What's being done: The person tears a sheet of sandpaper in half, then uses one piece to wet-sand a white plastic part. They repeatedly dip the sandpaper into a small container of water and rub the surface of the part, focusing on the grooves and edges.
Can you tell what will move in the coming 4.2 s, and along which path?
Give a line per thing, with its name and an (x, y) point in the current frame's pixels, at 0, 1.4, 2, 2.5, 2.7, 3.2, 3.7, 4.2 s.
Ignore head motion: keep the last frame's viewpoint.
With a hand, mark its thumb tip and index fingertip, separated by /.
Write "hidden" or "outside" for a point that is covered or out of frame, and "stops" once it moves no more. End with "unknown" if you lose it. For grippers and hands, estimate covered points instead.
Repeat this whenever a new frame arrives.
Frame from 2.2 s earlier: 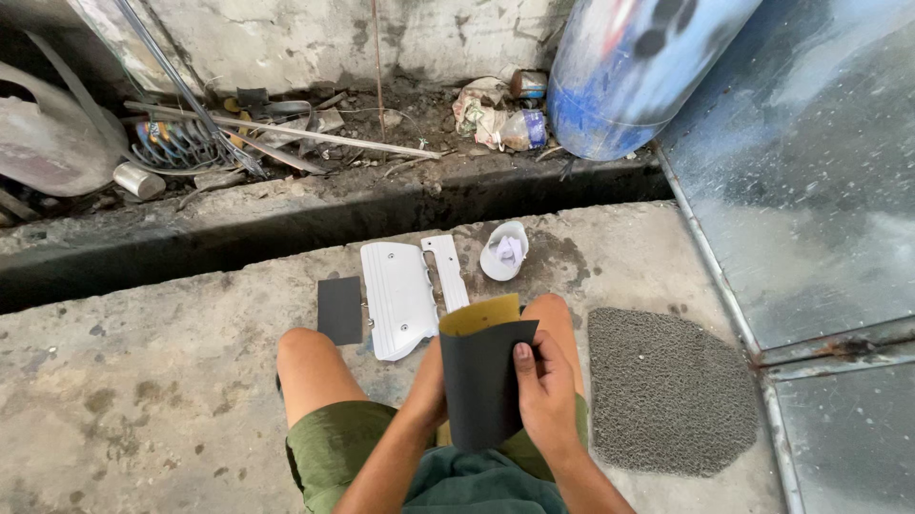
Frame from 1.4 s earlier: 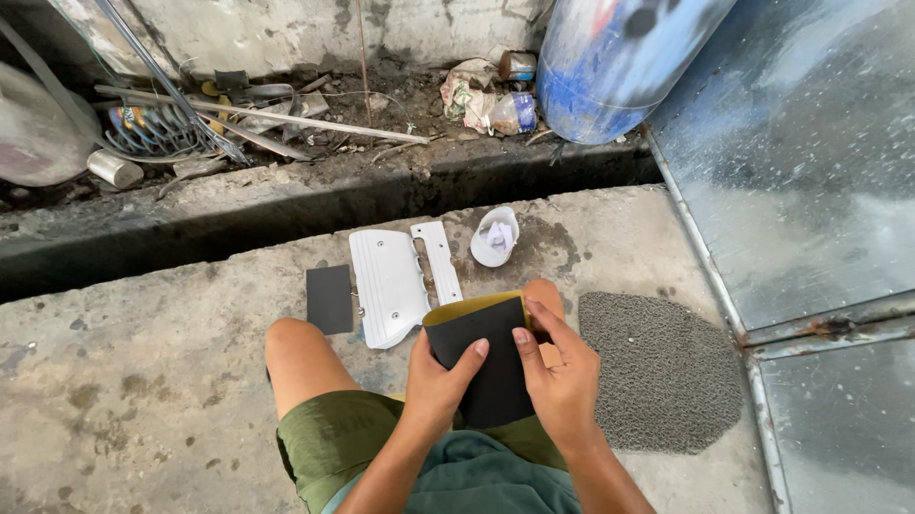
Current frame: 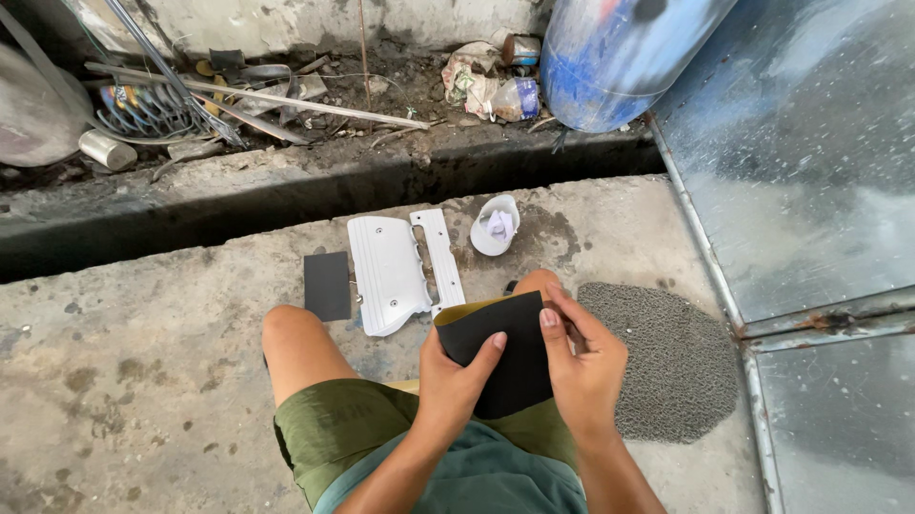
black sandpaper sheet with yellow backing: (499, 356) (502, 359) (505, 357) (506, 358) (508, 358) (512, 352) (510, 350) (520, 347)
left hand: (500, 336)/(486, 321) (503, 334)/(504, 318) (506, 334)/(507, 318) (507, 333)/(509, 319) (508, 334)/(509, 318) (494, 328)/(492, 303) (486, 317)/(494, 319) (492, 328)/(496, 307)
right hand: (548, 315)/(552, 293) (547, 314)/(552, 295) (550, 312)/(555, 295) (550, 312)/(555, 293) (551, 314)/(557, 295) (558, 304)/(563, 288) (552, 299)/(553, 283) (568, 307)/(574, 289)

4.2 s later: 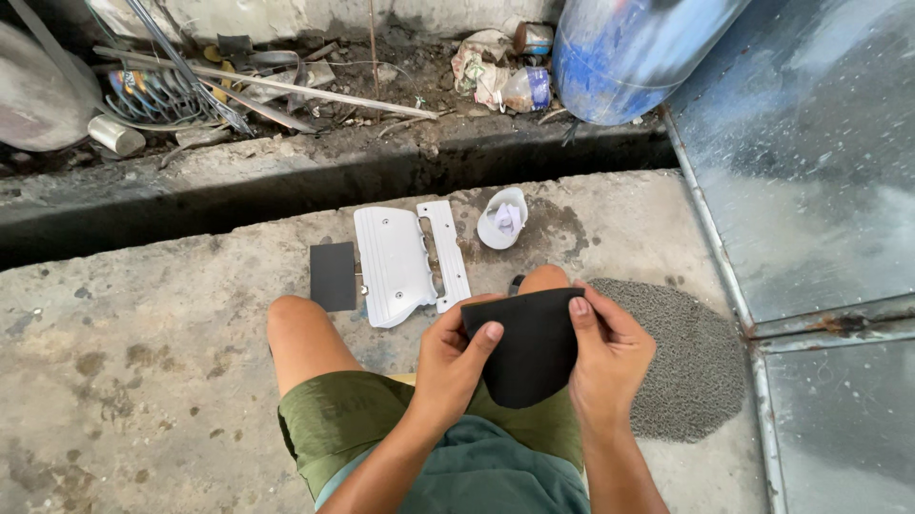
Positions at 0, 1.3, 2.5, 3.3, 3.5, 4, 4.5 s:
black sandpaper sheet with yellow backing: (525, 344) (519, 326) (514, 325) (510, 316) (513, 313) stops
left hand: (497, 324)/(501, 303) (472, 303)/(479, 305) (475, 298)/(463, 326) (467, 296)/(472, 295) (470, 301)/(466, 314) (470, 301)/(464, 309) (466, 306)/(458, 318)
right hand: (575, 305)/(581, 287) (568, 282)/(564, 269) (560, 281)/(555, 268) (554, 293)/(549, 292) (554, 290)/(549, 287) stops

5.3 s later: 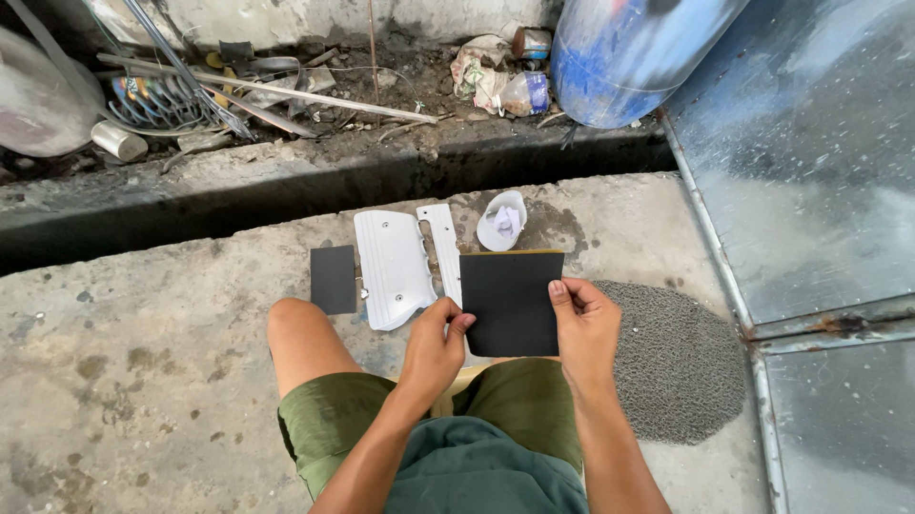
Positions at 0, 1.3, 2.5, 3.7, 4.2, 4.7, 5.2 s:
black sandpaper sheet with yellow backing: (512, 304) (518, 298) (524, 291) (495, 340) (499, 379) (493, 387) (489, 383)
left hand: (470, 313)/(459, 321) (472, 323)/(467, 323) (478, 332)/(477, 328) (462, 315)/(461, 344) (498, 361)/(495, 352) (479, 358)/(474, 356) (478, 371)/(465, 369)
right hand: (553, 282)/(549, 280) (561, 279)/(557, 281) (567, 278)/(563, 277) (534, 287)/(526, 292) (495, 338)/(501, 336) (500, 352)/(502, 343) (501, 353)/(505, 351)

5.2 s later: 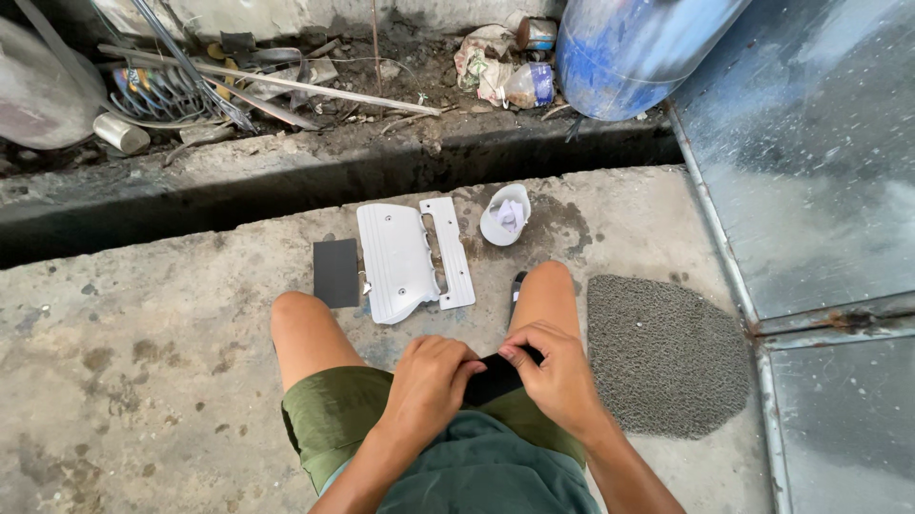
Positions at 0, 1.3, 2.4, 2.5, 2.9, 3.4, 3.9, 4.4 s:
black sandpaper sheet with yellow backing: (492, 378) (477, 391) (472, 402) (475, 403) (483, 400) (481, 419) (483, 403) (475, 372)
left hand: (482, 366)/(468, 364) (452, 392)/(440, 391) (462, 391)/(451, 387) (461, 400)/(453, 387) (463, 397)/(460, 389) (465, 411)/(466, 408) (463, 393)/(462, 393) (451, 367)/(454, 367)
right hand: (504, 348)/(509, 346) (492, 396)/(490, 382) (486, 395)/(490, 388) (483, 395)/(487, 387) (496, 392)/(501, 384) (492, 408)/(501, 399) (493, 379)/(498, 379) (501, 351)/(503, 314)

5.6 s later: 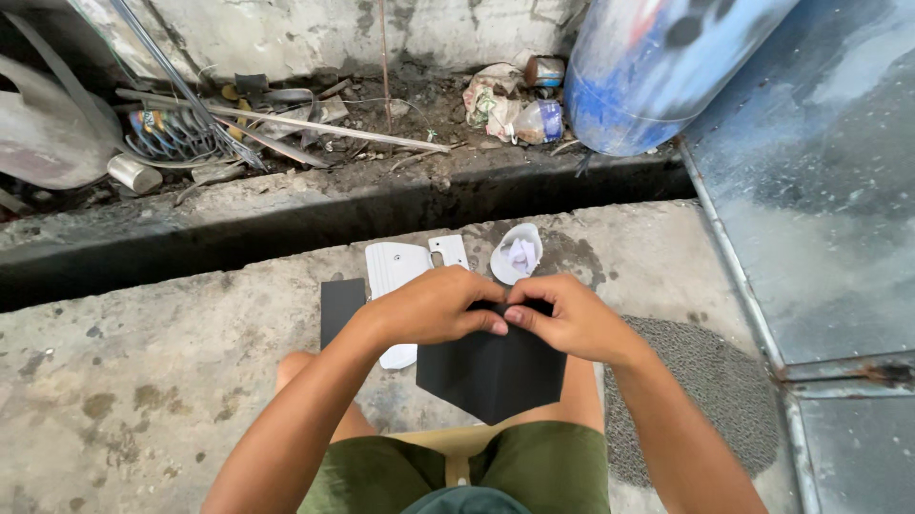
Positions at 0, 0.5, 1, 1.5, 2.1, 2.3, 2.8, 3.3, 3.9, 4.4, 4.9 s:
black sandpaper sheet with yellow backing: (492, 361) (492, 366) (490, 391) (494, 322) (495, 359) (488, 349) (484, 360) (484, 368) (476, 327) (486, 352) (486, 371)
left hand: (502, 332)/(506, 312) (491, 332)/(481, 321) (493, 349)/(490, 343) (481, 323)/(478, 316) (496, 346)/(494, 336) (479, 333)/(477, 323) (463, 329)/(460, 325) (478, 341)/(477, 334) (422, 377)/(399, 331) (456, 359)/(460, 344) (461, 356)/(467, 353)
right hand: (510, 319)/(515, 319) (497, 317)/(497, 318) (501, 338)/(501, 343) (515, 322)/(529, 289) (508, 335)/(514, 328) (536, 323)/(541, 300) (548, 345)/(545, 322) (514, 369)/(539, 358) (525, 341)/(521, 338) (523, 358)/(519, 339) (519, 353)/(515, 339)

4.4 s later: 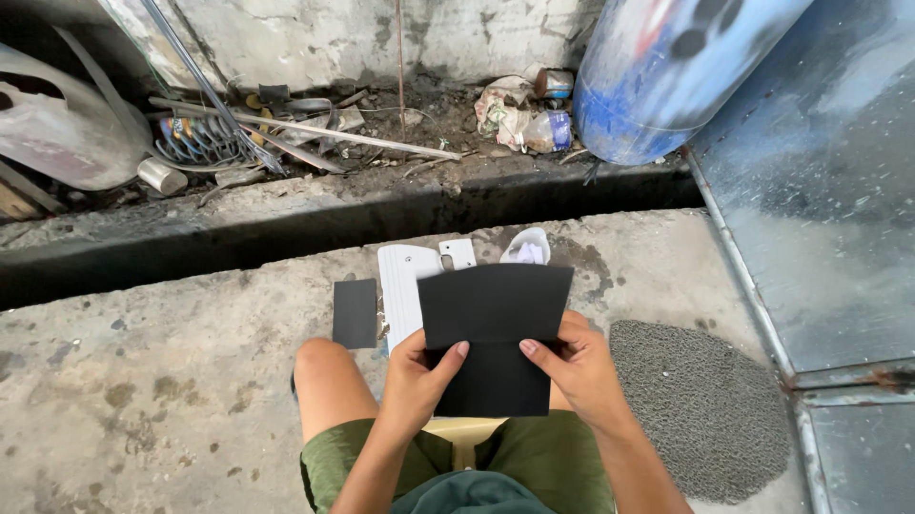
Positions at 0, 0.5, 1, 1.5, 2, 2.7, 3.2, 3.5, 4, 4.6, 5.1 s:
black sandpaper sheet with yellow backing: (492, 341) (492, 360) (493, 338) (496, 295) (517, 296) (499, 314) (506, 321) (512, 322) (518, 321) (516, 332) (516, 325)
left hand: (463, 346)/(467, 333) (468, 344)/(473, 343) (467, 342)/(472, 322) (486, 346)/(482, 317) (487, 328)/(502, 317) (457, 313)/(467, 299) (466, 322)/(474, 312) (478, 325)/(479, 299) (482, 318)/(493, 311) (498, 314)/(486, 259) (494, 303)/(491, 312)
right hand: (528, 347)/(524, 330) (524, 344)/(520, 331) (535, 380)/(528, 357) (543, 329)/(537, 317) (558, 309)/(554, 298) (542, 321)/(532, 313) (554, 311)/(545, 299) (560, 312)/(550, 301) (565, 314)/(557, 303) (550, 303)/(543, 297) (569, 298)/(557, 299)

